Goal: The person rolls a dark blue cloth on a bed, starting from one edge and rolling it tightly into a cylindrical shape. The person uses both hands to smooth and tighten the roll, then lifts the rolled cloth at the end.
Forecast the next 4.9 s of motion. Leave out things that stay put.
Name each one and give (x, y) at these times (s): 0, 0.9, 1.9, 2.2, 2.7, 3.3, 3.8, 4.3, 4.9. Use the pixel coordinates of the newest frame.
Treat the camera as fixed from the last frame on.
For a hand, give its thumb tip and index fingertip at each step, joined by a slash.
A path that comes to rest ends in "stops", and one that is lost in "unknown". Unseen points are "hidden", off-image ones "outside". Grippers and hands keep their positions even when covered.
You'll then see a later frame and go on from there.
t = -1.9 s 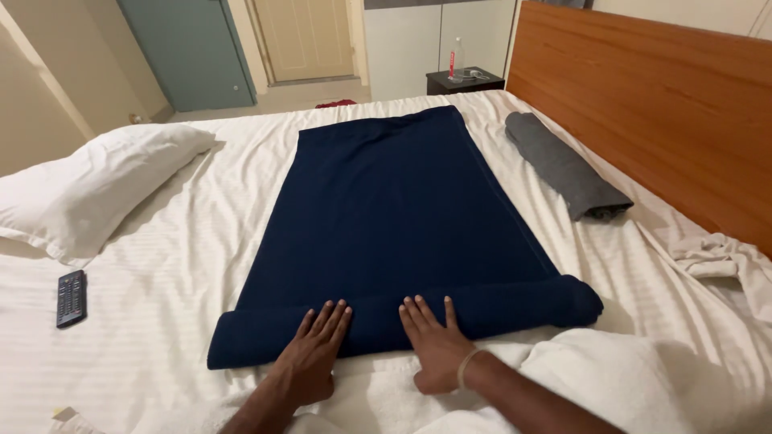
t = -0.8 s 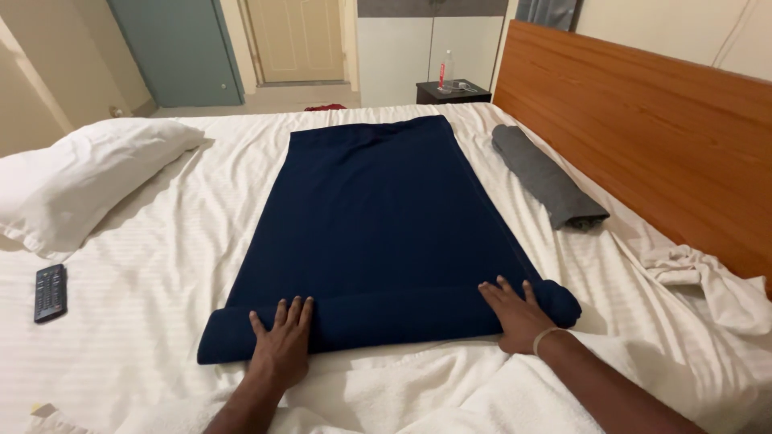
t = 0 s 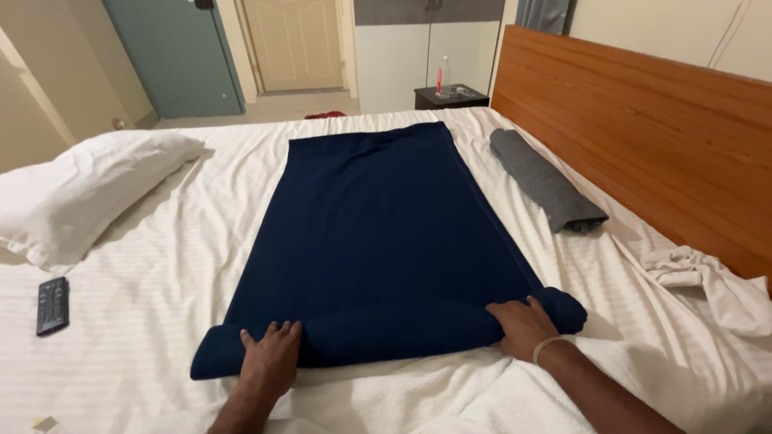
left hand: (286, 356)/(297, 322) (294, 372)/(296, 320) (309, 371)/(322, 326) (297, 362)/(306, 322) (297, 367)/(304, 336) (296, 344)/(298, 296) (287, 330)/(292, 292) (294, 362)/(306, 298) (258, 345)/(279, 306)
right hand: (509, 339)/(489, 309) (490, 342)/(473, 301) (503, 339)/(474, 310) (506, 333)/(484, 309) (512, 332)/(494, 314) (513, 317)/(500, 295) (516, 303)/(506, 273) (510, 298)/(495, 273) (508, 312)/(485, 294)

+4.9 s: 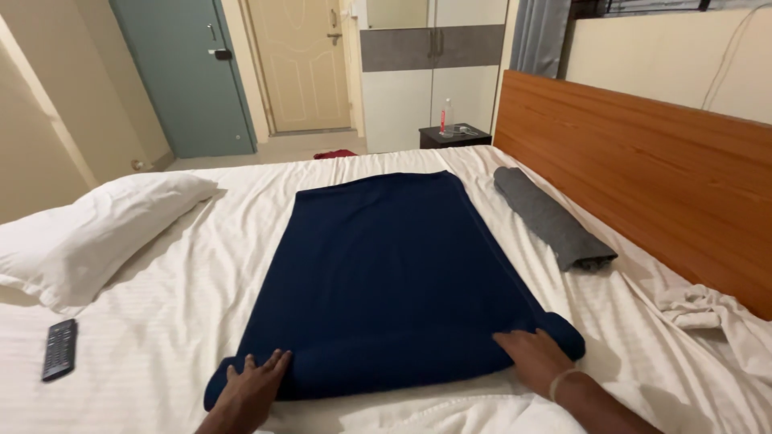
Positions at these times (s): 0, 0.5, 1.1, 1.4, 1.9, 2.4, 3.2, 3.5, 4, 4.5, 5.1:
left hand: (265, 394)/(287, 351) (360, 389)/(345, 340) (257, 433)/(281, 390) (239, 370)/(208, 396) (240, 372)/(218, 401) (245, 378)/(224, 409) (243, 377)/(218, 401) (238, 378)/(211, 404) (236, 380)/(215, 406) (217, 380)/(203, 396) (310, 419)/(317, 356)
right hand: (521, 357)/(497, 338) (407, 383)/(409, 339) (539, 350)/(555, 328) (546, 332)/(577, 328) (552, 330)/(567, 331) (572, 328)/(581, 340) (564, 335)/(578, 342) (566, 332)/(576, 339) (568, 347)/(576, 350) (591, 355)/(602, 338) (454, 406)/(446, 341)

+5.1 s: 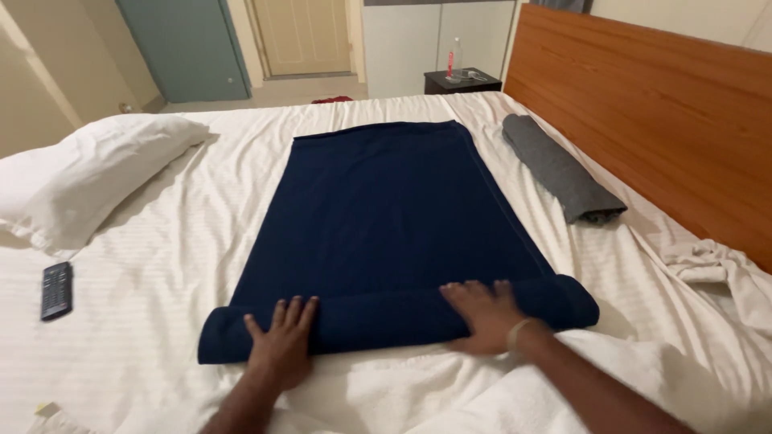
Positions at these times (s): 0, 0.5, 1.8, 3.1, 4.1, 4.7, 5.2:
left hand: (309, 357)/(316, 299) (306, 347)/(306, 296) (294, 362)/(299, 320) (255, 323)/(260, 297) (240, 303)/(224, 328) (242, 296)/(215, 311) (234, 303)/(233, 319)
right hand: (450, 348)/(446, 288) (523, 335)/(503, 275) (527, 328)/(506, 305) (525, 310)/(517, 293) (562, 280)/(567, 282) (555, 264)/(576, 270) (550, 279)/(560, 287)

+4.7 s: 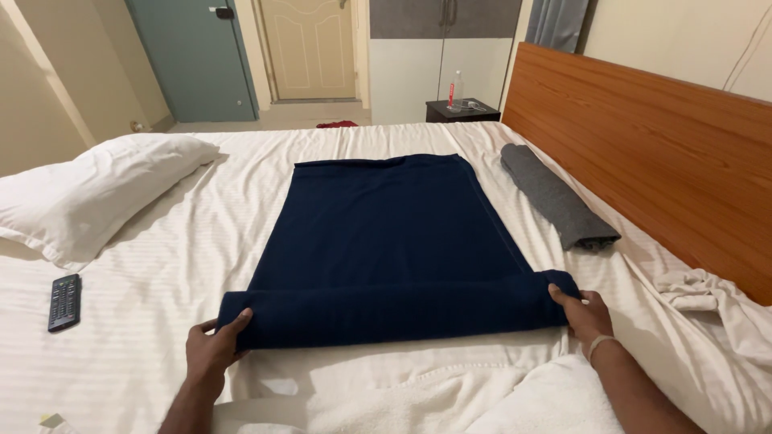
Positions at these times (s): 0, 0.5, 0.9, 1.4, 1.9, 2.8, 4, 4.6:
dark blue cloth: (390, 253) (391, 251) (388, 256) (388, 260) (389, 262) (386, 264) (388, 267) (380, 272)
left hand: (247, 313)/(219, 326) (238, 320)/(235, 335) (217, 323)/(214, 344) (219, 325)/(215, 354) (211, 333)/(214, 352) (229, 328)/(204, 338) (293, 316)/(279, 288) (310, 331)/(299, 308)
right hand: (551, 289)/(571, 296) (547, 303)/(556, 311) (560, 304)/(565, 305) (562, 312)/(576, 315) (562, 323)/(572, 335) (558, 312)/(564, 314) (504, 300)/(500, 279) (506, 312)/(522, 307)

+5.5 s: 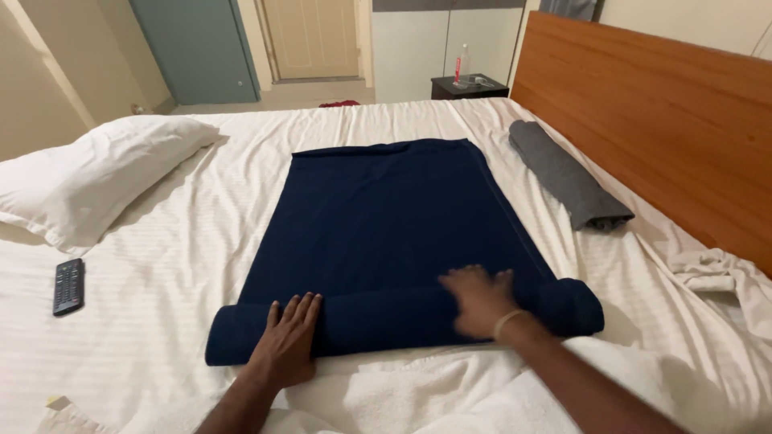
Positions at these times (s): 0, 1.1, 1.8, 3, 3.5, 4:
left hand: (310, 360)/(316, 296) (314, 359)/(351, 306) (295, 362)/(297, 300) (312, 355)/(321, 323) (309, 335)/(318, 306) (307, 317)/(312, 291)
right hand: (465, 325)/(450, 293) (518, 341)/(510, 290) (510, 341)/(508, 281) (481, 336)/(455, 312) (476, 318)/(465, 298) (482, 297)/(471, 273)

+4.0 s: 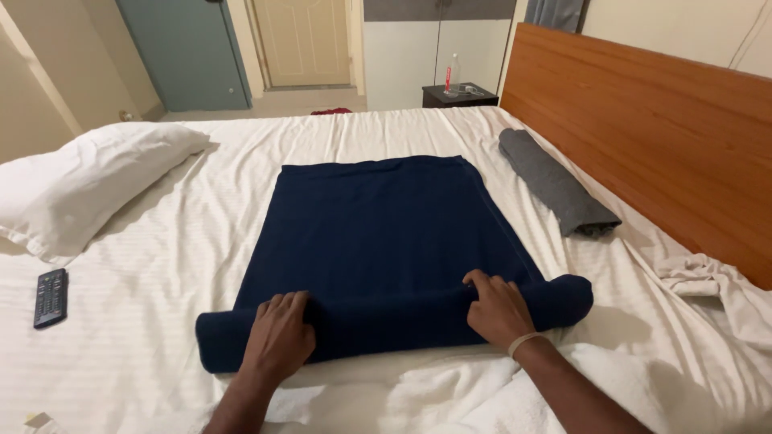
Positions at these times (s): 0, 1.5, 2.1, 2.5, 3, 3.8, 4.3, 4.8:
left hand: (303, 328)/(308, 301) (274, 358)/(297, 309) (271, 363)/(297, 309) (272, 359)/(296, 308) (272, 354)/(296, 308) (333, 368)/(364, 303) (332, 356)/(363, 311) (324, 360)/(362, 316)
right hand: (480, 303)/(469, 280) (574, 293)/(577, 284) (576, 303)/(578, 302) (576, 316)/(571, 306) (559, 279)/(573, 269) (428, 360)/(406, 297) (398, 368)/(370, 303) (520, 352)/(528, 293)

